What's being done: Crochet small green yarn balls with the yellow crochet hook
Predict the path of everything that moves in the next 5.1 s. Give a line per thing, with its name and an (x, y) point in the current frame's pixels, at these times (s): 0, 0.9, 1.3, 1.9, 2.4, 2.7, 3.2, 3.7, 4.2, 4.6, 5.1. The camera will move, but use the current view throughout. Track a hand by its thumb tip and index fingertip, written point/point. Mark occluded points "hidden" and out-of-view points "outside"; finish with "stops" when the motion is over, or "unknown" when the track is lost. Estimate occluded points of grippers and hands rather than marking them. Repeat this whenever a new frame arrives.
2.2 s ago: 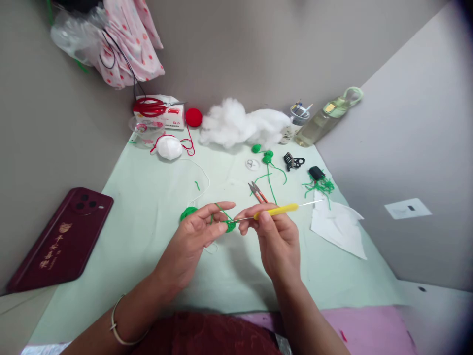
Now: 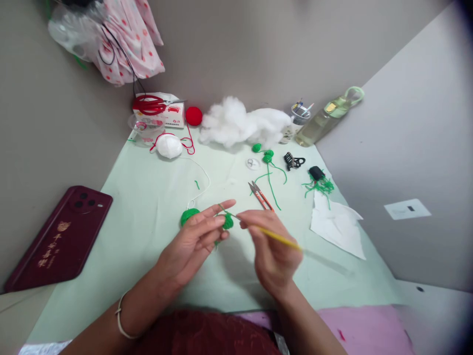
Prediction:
yellow crochet hook: (278, 238) (263, 263) (277, 225) (274, 221) (284, 239) (287, 240) (267, 254) (277, 211) (272, 259) (275, 218) (277, 215)
left hand: (228, 213)/(235, 204) (234, 222)/(229, 201) (234, 220)/(235, 200) (236, 221)/(237, 203) (231, 220)/(229, 201) (230, 216)/(234, 202) (232, 217)/(238, 205) (234, 221)/(238, 206) (232, 220)/(227, 201) (233, 218)/(234, 200) (230, 216)/(235, 203)
right hand: (251, 226)/(239, 219) (237, 238)/(224, 228) (253, 218)/(240, 219) (249, 217)/(240, 216) (249, 229)/(235, 224) (253, 227)/(239, 220) (246, 229)/(232, 222) (261, 210)/(248, 215) (241, 238)/(226, 228) (253, 215)/(241, 216) (259, 215)/(247, 215)

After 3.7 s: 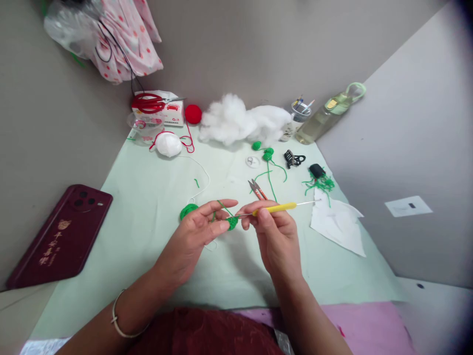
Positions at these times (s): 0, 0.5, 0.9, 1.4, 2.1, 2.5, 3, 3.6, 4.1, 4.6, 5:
yellow crochet hook: (276, 208) (271, 256) (273, 215) (276, 212) (278, 252) (258, 274) (278, 229) (276, 212) (285, 243) (270, 262) (284, 221)
left hand: (232, 219)/(237, 204) (231, 218)/(226, 199) (231, 216)/(233, 198) (229, 214)/(234, 201) (230, 218)/(227, 198) (231, 217)/(234, 202) (235, 221)/(232, 196) (234, 218)/(236, 204) (228, 218)/(228, 201) (235, 223)/(229, 201) (230, 219)/(233, 199)
right hand: (260, 208)/(247, 213) (239, 235)/(225, 225) (252, 212)/(240, 214) (257, 212)/(246, 212) (245, 233)/(230, 227) (241, 238)/(226, 232) (245, 222)/(234, 216) (253, 211)/(243, 212) (251, 230)/(238, 226) (241, 235)/(228, 227) (259, 218)/(245, 220)

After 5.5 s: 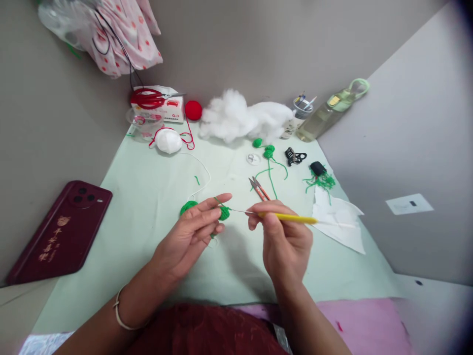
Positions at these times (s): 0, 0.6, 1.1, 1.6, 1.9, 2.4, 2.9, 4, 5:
yellow crochet hook: (293, 218) (285, 212) (279, 252) (280, 237) (274, 221) (278, 210) (261, 252) (288, 227) (261, 258)
small green crochet piece: (223, 213) (230, 219) (228, 216) (226, 216) (229, 219) (232, 223) (231, 225) (228, 218) (229, 216)
left hand: (227, 209)/(233, 199) (230, 217)/(231, 201) (229, 215)/(223, 192) (229, 211)/(234, 199) (234, 216)/(235, 197) (236, 218)/(233, 195) (236, 212)/(236, 194) (229, 217)/(229, 199) (230, 212)/(233, 197)
right hand: (261, 214)/(248, 212) (260, 212)/(247, 214) (248, 229)/(234, 228) (250, 222)/(237, 217) (246, 217)/(236, 216) (256, 211)/(242, 215) (243, 222)/(233, 215) (257, 219)/(242, 217) (242, 229)/(227, 222)

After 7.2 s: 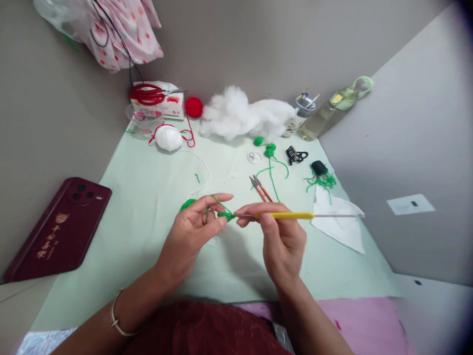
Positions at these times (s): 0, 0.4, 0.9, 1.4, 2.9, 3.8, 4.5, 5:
yellow crochet hook: (288, 215) (291, 233) (262, 244) (276, 206) (278, 204) (280, 220) (277, 205) (286, 238)
right hand: (262, 213)/(247, 211) (255, 219)/(242, 215) (245, 222)/(232, 216) (259, 207)/(247, 211) (260, 206)/(247, 209) (246, 217)/(234, 214) (262, 206)/(248, 212) (253, 224)/(240, 216)

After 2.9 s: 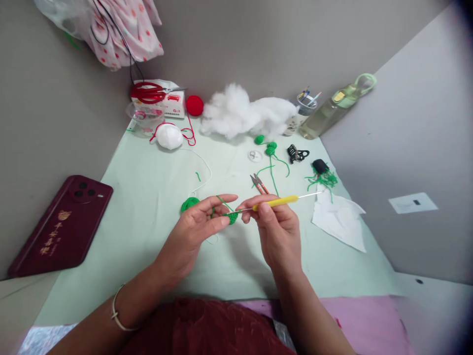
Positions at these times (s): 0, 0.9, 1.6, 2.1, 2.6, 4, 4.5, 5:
yellow crochet hook: (278, 202) (279, 218) (277, 203) (286, 235) (268, 242) (278, 221) (271, 215) (282, 224)
right hand: (259, 204)/(247, 207) (246, 215)/(234, 211) (261, 204)/(247, 209) (252, 221)/(240, 214) (245, 223)/(235, 214) (245, 215)/(233, 211) (247, 210)/(236, 210) (251, 218)/(235, 214)

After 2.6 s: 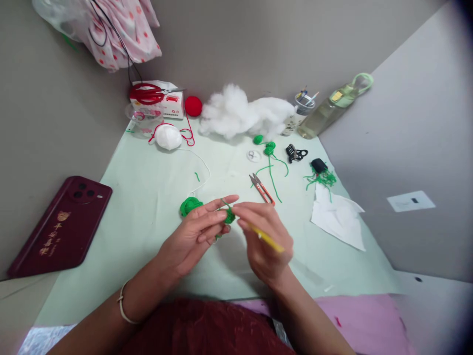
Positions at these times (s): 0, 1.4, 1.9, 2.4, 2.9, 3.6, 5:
yellow crochet hook: (267, 240) (276, 218) (269, 213) (281, 222) (272, 212) (263, 237) (284, 211)
left hand: (230, 208)/(237, 198) (233, 212)/(232, 192) (232, 213)/(235, 198) (228, 214)/(227, 199) (230, 210)/(233, 195) stops
right hand: (244, 221)/(233, 212) (244, 213)/(231, 209) (246, 208)/(235, 209) (250, 217)/(233, 212) (250, 209)/(237, 209) (238, 220)/(226, 211) (260, 208)/(245, 208)

